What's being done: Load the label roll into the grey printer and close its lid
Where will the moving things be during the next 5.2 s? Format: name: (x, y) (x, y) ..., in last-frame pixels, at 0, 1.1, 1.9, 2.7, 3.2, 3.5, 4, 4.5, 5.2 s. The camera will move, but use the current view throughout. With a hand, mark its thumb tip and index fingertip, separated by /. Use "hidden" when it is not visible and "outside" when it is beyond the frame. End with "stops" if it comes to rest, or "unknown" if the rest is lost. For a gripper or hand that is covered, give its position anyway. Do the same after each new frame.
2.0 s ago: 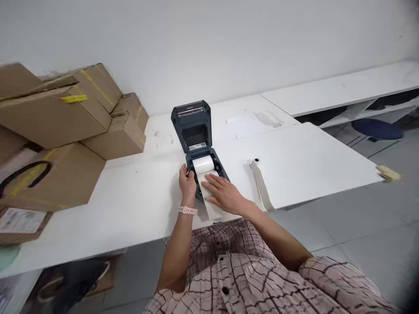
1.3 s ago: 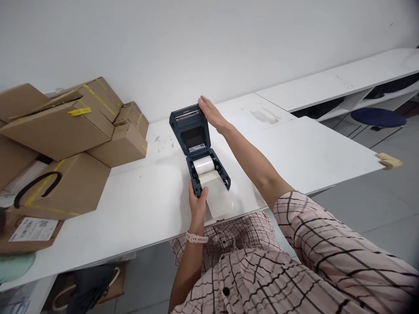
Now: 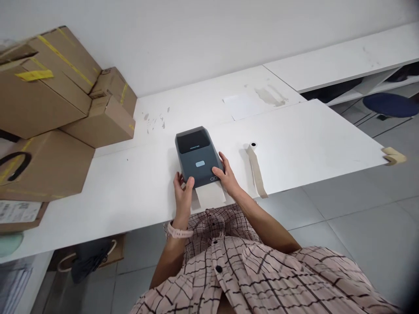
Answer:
grey label printer with hinged lid: (198, 157) (196, 160) (192, 150) (190, 136) (189, 135) (192, 140) stops
large white label roll: (194, 154) (194, 154) (194, 154) (192, 154) (192, 151) (232, 132) (233, 136) stops
small white paper roll with black core: (253, 147) (253, 147) (253, 147) (253, 147) (253, 147) (253, 147) (253, 147) (257, 155) (265, 154)
left hand: (191, 180)/(185, 175) (186, 178)/(178, 167) (170, 158)/(169, 150) (184, 163)/(184, 158) stops
right hand: (212, 167)/(219, 152) (204, 180)/(202, 163) (204, 138)/(206, 112) (188, 144)/(179, 132) (204, 162)/(174, 135) (236, 142)/(221, 118) (248, 134)/(245, 116) (265, 162)/(253, 151) (268, 155)/(266, 148)

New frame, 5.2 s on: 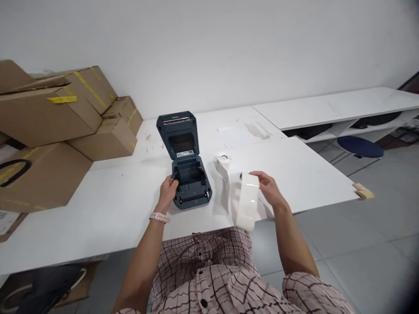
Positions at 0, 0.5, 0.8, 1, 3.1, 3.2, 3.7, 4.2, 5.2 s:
grey label printer with hinged lid: (187, 160) (188, 162) (186, 158) (186, 159) (187, 180) (188, 179) (189, 177) (190, 179) (184, 171)
small white paper roll with black core: (249, 180) (201, 283) (172, 186) (184, 175) hidden hidden hidden hidden (189, 177)
right hand: (252, 181)/(251, 174) (215, 296)/(194, 295) (181, 195)/(177, 192) (185, 179)/(186, 174) (201, 180)/(200, 172) (202, 184)/(207, 171) (202, 185)/(208, 171) (202, 184)/(208, 171) (199, 158)/(201, 140)

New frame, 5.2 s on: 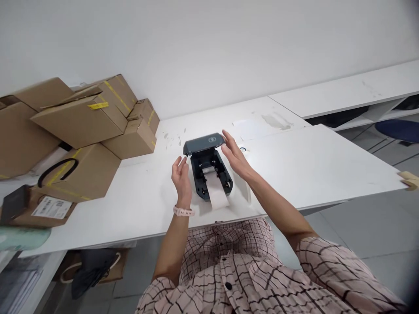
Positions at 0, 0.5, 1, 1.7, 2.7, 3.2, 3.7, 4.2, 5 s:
grey label printer with hinged lid: (207, 161) (203, 153) stops
large white label roll: (243, 151) (243, 151) (243, 151) (243, 151) (215, 152) (208, 168) stops
small white paper roll with black core: (209, 170) (209, 170) (208, 171) (271, 169) (257, 168) stops
left hand: (187, 165)/(183, 158) (201, 172)/(195, 168) (197, 175)/(197, 167) (198, 175)/(197, 167) (199, 176)/(196, 169) (199, 175)/(195, 168) (199, 173)/(195, 167) (199, 172)/(195, 167) (192, 186)/(194, 185)
right hand: (221, 148)/(221, 131) (207, 129)/(205, 121) (213, 173)/(207, 173) (269, 176)/(265, 171) (221, 162)/(213, 153) (209, 175)/(204, 167) (209, 197)/(206, 183) (208, 200)/(204, 183) (207, 94)/(201, 102)

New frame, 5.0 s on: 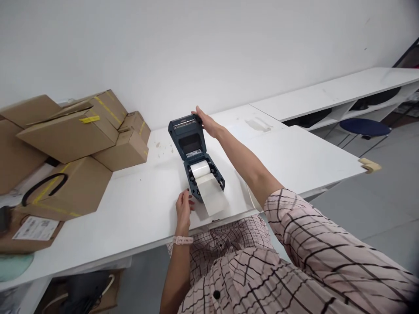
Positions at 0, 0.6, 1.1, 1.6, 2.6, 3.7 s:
grey label printer with hinged lid: (196, 158) (202, 172) (203, 171) (202, 172) (202, 171) (196, 157)
left hand: (187, 188)/(189, 188) (196, 180)/(192, 175) (196, 182)/(192, 179) (218, 199)/(215, 207) (192, 191)/(186, 183) (192, 179)/(190, 174)
right hand: (194, 103)/(189, 111) (212, 175)/(216, 161) (213, 177)/(217, 165) (214, 176)/(217, 164) (221, 183)/(222, 170) (201, 176)/(187, 161)

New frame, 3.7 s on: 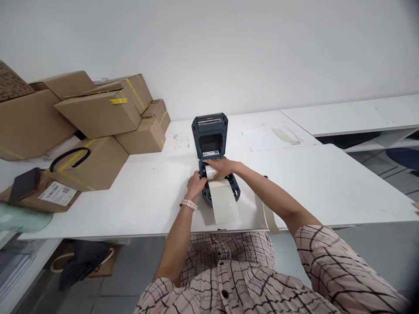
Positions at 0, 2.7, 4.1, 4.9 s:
grey label printer with hinged lid: (213, 158) hidden (217, 165) (218, 175)
large white label roll: (215, 172) (247, 162) stops
small white paper roll with black core: (265, 178) (216, 178) stops
right hand: (215, 179)/(203, 160) (221, 196)/(211, 190) (233, 129)/(221, 128) (229, 183)/(237, 171)

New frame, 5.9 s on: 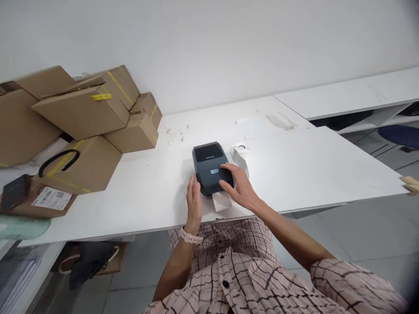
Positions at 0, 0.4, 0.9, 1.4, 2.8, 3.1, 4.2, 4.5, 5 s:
grey label printer with hinged lid: (212, 167) (210, 156) (206, 150) stops
large white label roll: (241, 151) (241, 151) (241, 151) (241, 151) (241, 151) (241, 151) (208, 163) stops
small white paper roll with black core: (211, 168) (211, 168) (211, 168) (211, 168) (254, 164) stops
left hand: (196, 182)/(194, 173) (187, 157)/(184, 151) (205, 167)/(195, 160) (198, 171)/(192, 159) stops
right hand: (220, 182)/(219, 166) (227, 137)/(228, 121) (214, 133)/(210, 128) (214, 166)/(210, 170) (265, 167)/(258, 154) (260, 157)/(254, 143) (210, 173)/(204, 161) (209, 172)/(202, 162) (211, 196)/(207, 184)

